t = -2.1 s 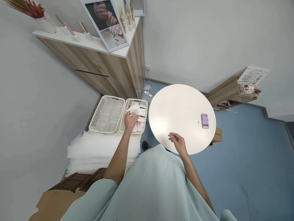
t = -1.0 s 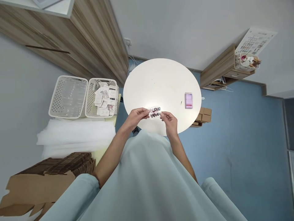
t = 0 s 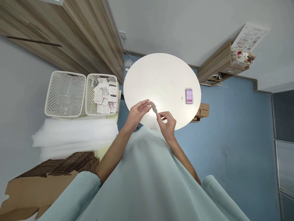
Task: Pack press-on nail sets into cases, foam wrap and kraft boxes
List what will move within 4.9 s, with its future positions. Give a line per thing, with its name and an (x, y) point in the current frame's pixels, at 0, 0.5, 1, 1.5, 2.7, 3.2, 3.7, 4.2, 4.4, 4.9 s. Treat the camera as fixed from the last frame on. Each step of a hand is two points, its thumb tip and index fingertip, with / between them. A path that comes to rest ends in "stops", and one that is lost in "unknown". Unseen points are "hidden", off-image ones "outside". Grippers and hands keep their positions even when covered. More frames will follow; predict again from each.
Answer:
white card of dark press-on nails: (153, 107) (153, 108) (151, 110) (151, 110) (149, 110) (148, 115) (151, 112) (148, 111) (146, 112) (141, 115)
left hand: (152, 106)/(150, 100) (147, 105)/(148, 99) (151, 109)/(150, 101) (151, 110)/(146, 100) (149, 109)/(148, 101) (142, 106)/(153, 108) (150, 109)/(153, 106) (143, 109)/(141, 104) (141, 110)/(139, 105) (128, 113)/(126, 110)
right hand: (158, 114)/(157, 116) (158, 113)/(157, 117) (155, 115)/(155, 117) (153, 116)/(152, 119) (149, 120)/(151, 114) (147, 122)/(153, 102) (147, 118)/(147, 101) (147, 117)/(149, 100) (144, 116)/(141, 99) (141, 118)/(136, 106)

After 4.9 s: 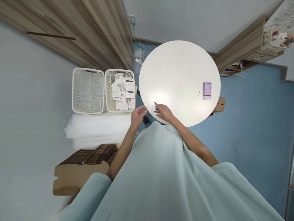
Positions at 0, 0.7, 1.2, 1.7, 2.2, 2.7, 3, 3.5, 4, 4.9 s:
clear hinged plastic case: hidden hidden hidden hidden hidden (87, 104) (136, 110) (174, 117) (183, 116) (179, 120)
left hand: (148, 110)/(145, 106) (98, 103)/(93, 98) (103, 103)/(96, 96) (105, 99)/(96, 95) (99, 97)/(97, 93) (90, 102)/(88, 99) (130, 109)/(128, 107) (176, 113)/(170, 112) (188, 122)/(180, 107) (183, 126)/(179, 112)
right hand: (158, 114)/(154, 102) (146, 112)/(144, 97) (143, 115)/(142, 101) (141, 118)/(140, 104) (143, 120)/(143, 106) (146, 118)/(145, 104) (151, 120)/(150, 103) (175, 122)/(175, 107) (184, 126)/(185, 106) (180, 129)/(177, 115)

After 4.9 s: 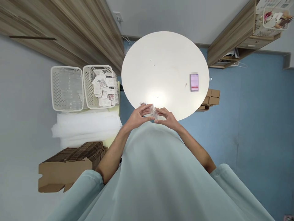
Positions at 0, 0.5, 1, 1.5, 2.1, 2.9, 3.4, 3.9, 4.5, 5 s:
white card of dark press-on nails: (143, 105) (143, 105) (143, 105) (143, 105) (143, 105) (143, 105) (146, 105) (158, 102) (160, 104) (153, 111)
clear hinged plastic case: (153, 113) (151, 114) (149, 115) (151, 110) (145, 110) (109, 118) (123, 111) (149, 104) (157, 103) (154, 105)
left hand: (155, 118)/(154, 104) (152, 119)/(153, 105) (150, 120)/(152, 106) (146, 118)/(148, 104) (141, 114)/(138, 99) (107, 124)/(99, 113) (120, 116)/(114, 104) (146, 108)/(141, 94) (153, 108)/(149, 94) (150, 108)/(146, 95)
right hand: (154, 122)/(153, 107) (152, 123)/(151, 108) (152, 123)/(151, 109) (158, 108)/(155, 107) (148, 103)/(150, 107) (144, 108)/(144, 103) (149, 105)/(150, 102) (160, 103)/(164, 100) (163, 105)/(164, 102) (155, 111)/(155, 107)

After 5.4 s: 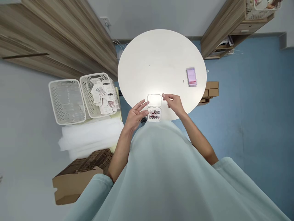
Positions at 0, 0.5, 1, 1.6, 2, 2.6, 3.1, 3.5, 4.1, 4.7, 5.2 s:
white card of dark press-on nails: (154, 114) (153, 115) (152, 110) (153, 107) (149, 106) (139, 107) (142, 108) stops
clear hinged plastic case: (154, 108) (153, 108) (152, 109) (153, 106) (149, 106) (139, 107) (143, 108) stops
left hand: (149, 112)/(146, 99) (148, 112)/(145, 100) (144, 103)/(146, 98) (148, 105)/(145, 95) (142, 108)/(139, 101) (137, 111)/(135, 109) (140, 112)/(139, 110) (130, 118)/(130, 115) (101, 135)/(96, 134) (104, 136)/(105, 134) (104, 137)/(105, 134)
right hand: (162, 94)/(162, 99) (157, 92)/(159, 96) (157, 111)/(156, 108) (156, 113)/(158, 112) (151, 111)/(155, 113) (141, 110)/(145, 113) (147, 110)/(147, 113) (144, 113)/(144, 114) (112, 131)/(113, 131) (108, 134)/(109, 134) (109, 137)/(109, 136)

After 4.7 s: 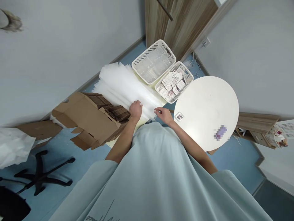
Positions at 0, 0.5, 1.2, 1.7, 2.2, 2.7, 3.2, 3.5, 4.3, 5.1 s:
white card of dark press-on nails: (179, 117) (179, 117) (179, 117) (179, 117) (179, 117) (179, 117) (179, 117) (181, 118) (190, 127) (191, 129)
clear hinged plastic case: (179, 117) (179, 117) (179, 117) (179, 117) (179, 117) (179, 117) (179, 117) (181, 117) (190, 127) (191, 129)
white foam wrap sheet: (131, 91) (131, 91) (133, 87) (179, 105) (207, 127) (201, 120) (198, 118) (198, 120) (199, 122) (201, 124)
left hand: (141, 105)/(141, 104) (141, 106)/(142, 104) (150, 106)/(153, 106) (174, 105)/(168, 95) (203, 122)/(205, 111) (192, 121)/(191, 111) (185, 123)/(182, 117) (179, 121)/(183, 115) (186, 128)/(191, 125) (186, 132)/(192, 126)
right hand: (155, 111)/(153, 111) (154, 113)/(152, 113) (152, 100)/(151, 102) (200, 111)/(195, 112) (222, 136)/(218, 133) (208, 132)/(203, 132) (202, 127)/(199, 129) (203, 127)/(201, 130) (196, 134)/(196, 134) (197, 136)/(196, 138)

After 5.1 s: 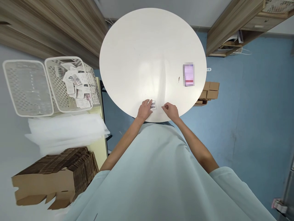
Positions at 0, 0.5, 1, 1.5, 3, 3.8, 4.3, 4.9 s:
white foam wrap sheet: (153, 91) (145, 80) (146, 81) (146, 81) (141, 85) (138, 82) (143, 93) (142, 89)
left hand: (151, 111)/(153, 100) (146, 106)/(146, 107) (145, 106)/(145, 106) (144, 106)/(143, 103) (148, 106)/(145, 104) (146, 103)/(148, 96) (151, 117)/(149, 108) (146, 105)/(145, 107)
right hand: (163, 107)/(164, 108) (145, 111)/(148, 114) (155, 106)/(157, 106) (153, 107)/(155, 107) (153, 103)/(154, 102) (151, 103)/(147, 97) (154, 116)/(151, 109) (151, 101)/(152, 101)

